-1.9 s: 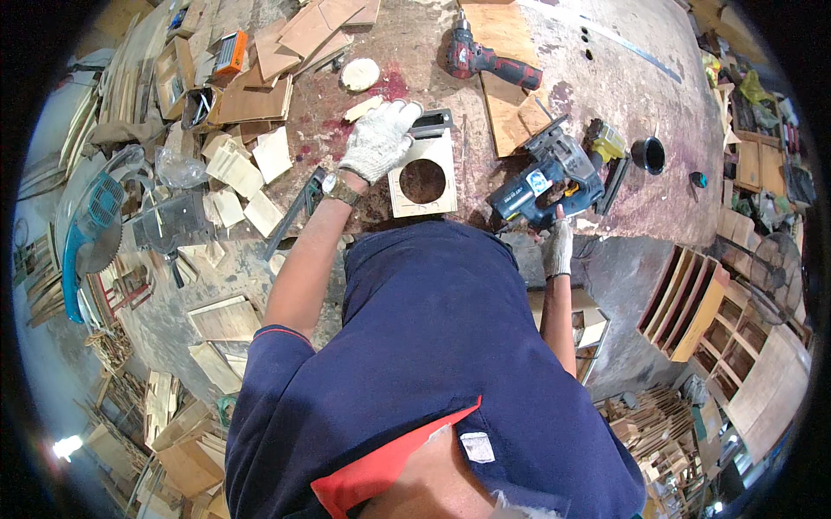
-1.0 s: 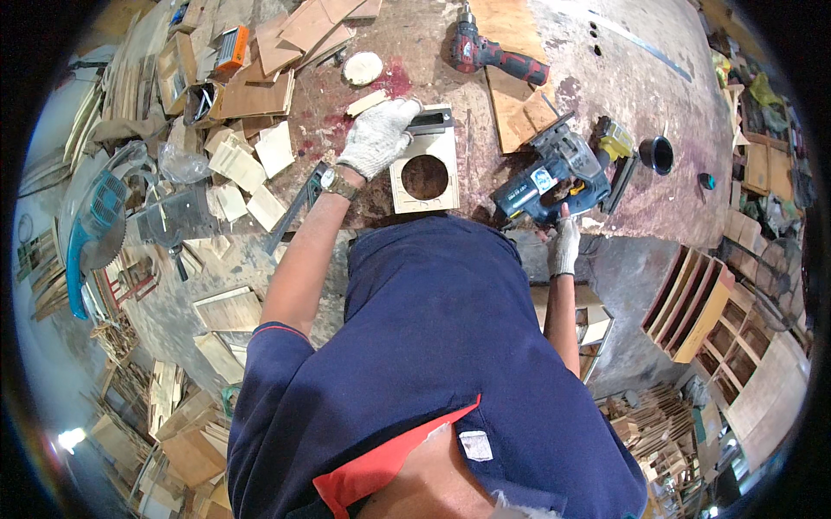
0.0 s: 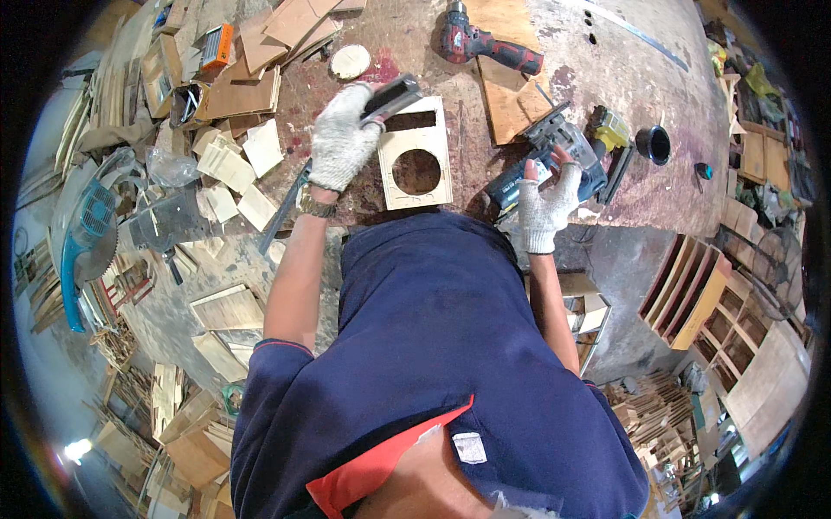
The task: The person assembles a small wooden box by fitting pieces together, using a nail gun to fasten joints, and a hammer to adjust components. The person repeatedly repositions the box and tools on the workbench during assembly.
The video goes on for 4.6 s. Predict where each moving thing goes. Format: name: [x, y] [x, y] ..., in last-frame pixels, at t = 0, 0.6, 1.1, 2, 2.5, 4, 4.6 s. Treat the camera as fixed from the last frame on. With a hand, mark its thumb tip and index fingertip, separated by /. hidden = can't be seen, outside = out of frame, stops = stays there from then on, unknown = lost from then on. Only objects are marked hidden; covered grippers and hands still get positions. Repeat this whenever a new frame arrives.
small wooden box with round hole and slot: [415, 156] [415, 156] [415, 156] [400, 87] [461, 130] [411, 206] [395, 145]
black plastic rectangular port insert: [391, 99] [334, 129] [335, 134] [330, 134] stops
left hand: [379, 116]/[377, 89] [336, 137]/[321, 129] [343, 144]/[316, 129] [413, 151]/[332, 69] [494, 296]/[505, 234] [365, 217]/[319, 173] [401, 179]/[397, 175]
right hand: [530, 161]/[556, 146] [483, 159]/[485, 137] [465, 143]/[459, 119] [439, 155]/[437, 93] [533, 140]/[458, 128] [501, 174]/[427, 158] [493, 125]/[486, 114]

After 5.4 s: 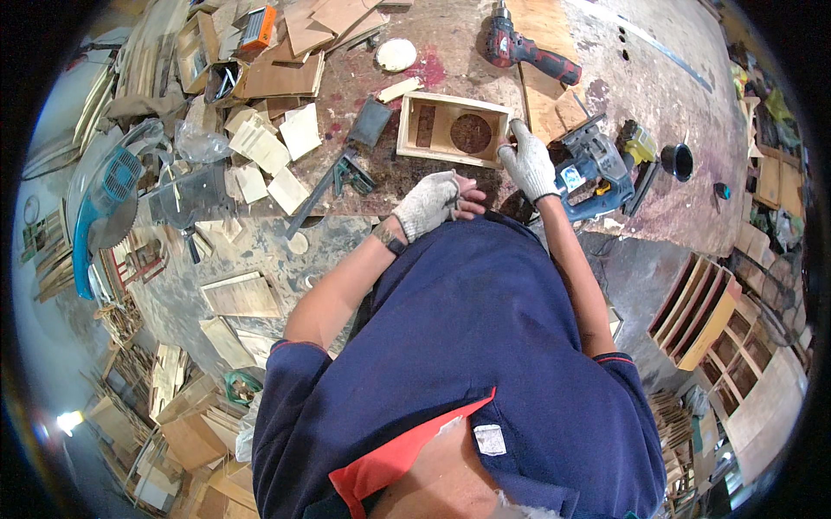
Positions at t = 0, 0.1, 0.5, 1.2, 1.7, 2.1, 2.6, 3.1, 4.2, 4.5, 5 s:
left hand: [464, 180]/[468, 187] [459, 188]/[457, 194] [414, 178]/[399, 158] [418, 185]/[404, 160] [412, 183]/[402, 161] [421, 174]/[415, 162] [427, 183]/[417, 180] [382, 182]/[371, 185] [237, 132]/[225, 132] [237, 132]/[225, 132] [228, 122]/[219, 124]
right hand: [499, 139]/[511, 135] [501, 137]/[511, 135] [498, 136]/[507, 133] [500, 139]/[509, 128] [538, 176]/[542, 177] [584, 199]/[586, 202] [563, 183]/[563, 189] [499, 173]/[505, 175] [448, 191]/[458, 191] [471, 193]/[480, 195] [458, 203]/[469, 204]

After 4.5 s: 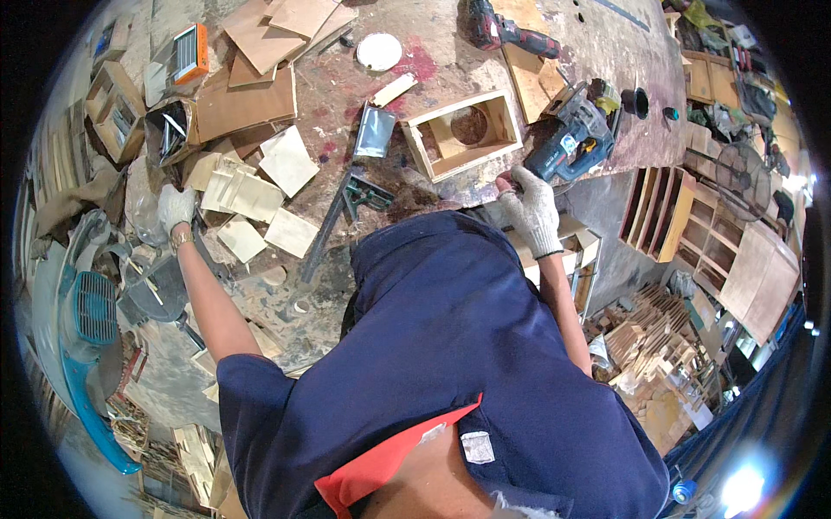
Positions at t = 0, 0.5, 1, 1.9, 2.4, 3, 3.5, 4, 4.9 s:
yellow and black handled screwdriver: hidden hidden hidden hidden hidden hidden hidden [509, 485] [535, 460]
left hand: [187, 186]/[172, 191] [178, 179]/[167, 185] [438, 148]/[436, 83] [424, 370]/[442, 377] [365, 422]/[374, 429] [351, 456]/[363, 457] [384, 455]/[398, 455] [433, 455]/[445, 453] [460, 454]/[467, 445]
right hand: [498, 182]/[502, 181] [486, 194]/[492, 191] [479, 229]/[480, 226] [345, 349]/[336, 346] [264, 283]/[262, 279] [226, 354]/[223, 347] [304, 409]/[302, 404] [355, 425]/[351, 421] [523, 419]/[523, 421]

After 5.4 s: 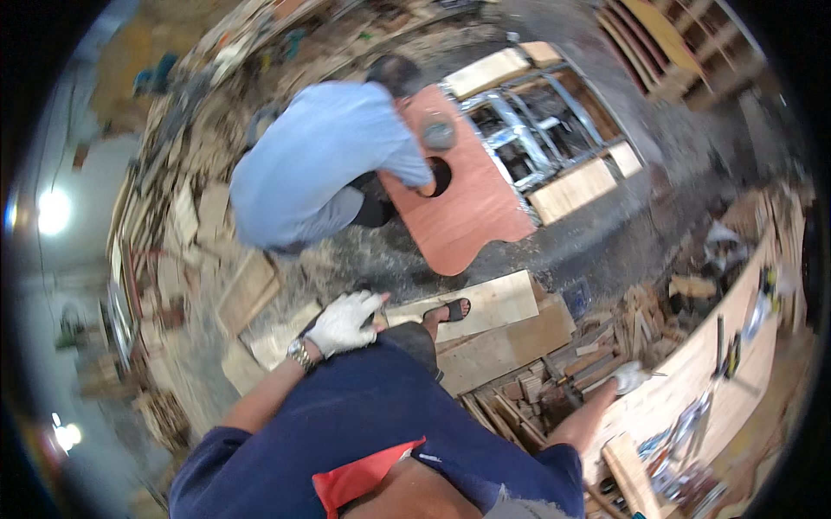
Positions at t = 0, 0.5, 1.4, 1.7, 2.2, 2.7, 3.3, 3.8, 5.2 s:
yellow and black handled screwdriver: [645, 375] [154, 269] [147, 173] [159, 114] [172, 55] outside outside outside outside
left hand: [380, 329]/[384, 295] [247, 282]/[246, 260] [167, 207]/[174, 207] [187, 155]/[194, 156] [216, 78]/[219, 81] [248, 38]/[253, 40] [285, 21]/[266, 13] [293, 20]/[281, 10] [293, 21]/[282, 12]
right hand: [638, 362]/[648, 372] [275, 277]/[255, 265] [183, 184]/[185, 177] [202, 133]/[208, 132] [216, 72]/[223, 74] [269, 18]/[273, 20] outside outside outside

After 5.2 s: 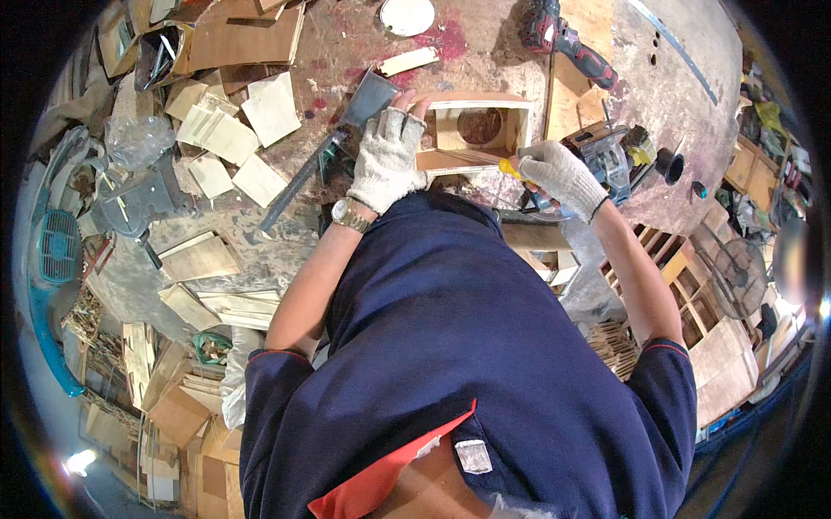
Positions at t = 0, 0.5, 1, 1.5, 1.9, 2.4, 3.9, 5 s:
small wooden box with round hole and slot: [470, 132] [471, 134] [472, 133] [470, 134] [471, 134] [467, 132] [500, 145] [482, 161]
yellow and black handled screwdriver: [505, 166] [491, 167] [492, 161] [505, 144] [504, 135] [497, 138] [640, 257] [576, 230]
left hand: [426, 169]/[428, 96] [426, 170]/[428, 96] [429, 169]/[428, 98] [429, 171]/[426, 98] [425, 169]/[427, 97] [433, 172]/[429, 98] [434, 101]/[436, 110] [371, 115]/[342, 93]
right hand: [517, 166]/[525, 183] [516, 177]/[520, 167] [521, 171]/[517, 161] [533, 161]/[508, 147] [533, 147]/[512, 134] [529, 158]/[512, 145] [578, 167]/[579, 158] [515, 148]/[537, 122]

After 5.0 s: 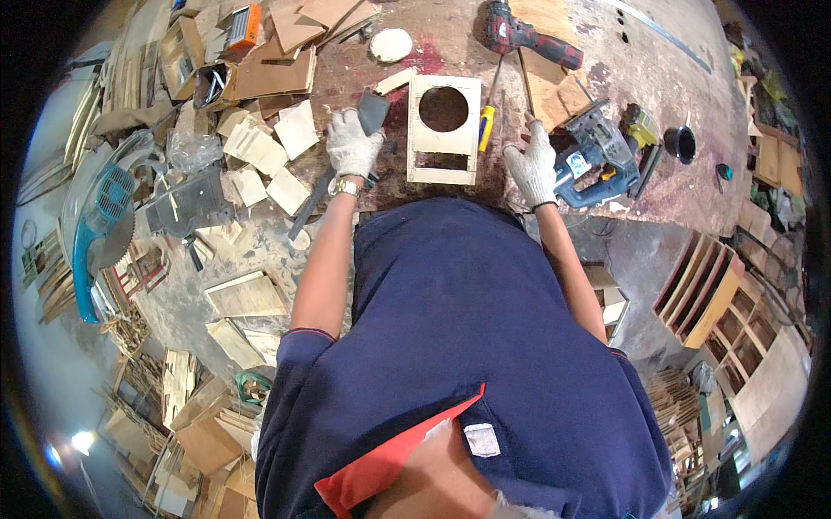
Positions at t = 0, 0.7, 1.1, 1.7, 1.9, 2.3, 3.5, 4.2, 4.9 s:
black plastic rectangular port insert: [371, 113] [455, 153] [448, 158] stops
left hand: [381, 131]/[354, 115] [425, 167]/[435, 146] [424, 171]/[431, 148] [419, 150]/[402, 154] [419, 151]/[399, 154] [430, 99]/[414, 80] [441, 116]/[427, 81] [389, 106]/[371, 87] [416, 148]/[399, 136]
right hand: [511, 143]/[528, 116] [481, 166]/[463, 136] [477, 173]/[464, 147] [468, 150]/[477, 155] [467, 151]/[475, 159] [466, 107]/[489, 96] [440, 118]/[448, 82] [483, 110]/[499, 82] [489, 143]/[476, 147]

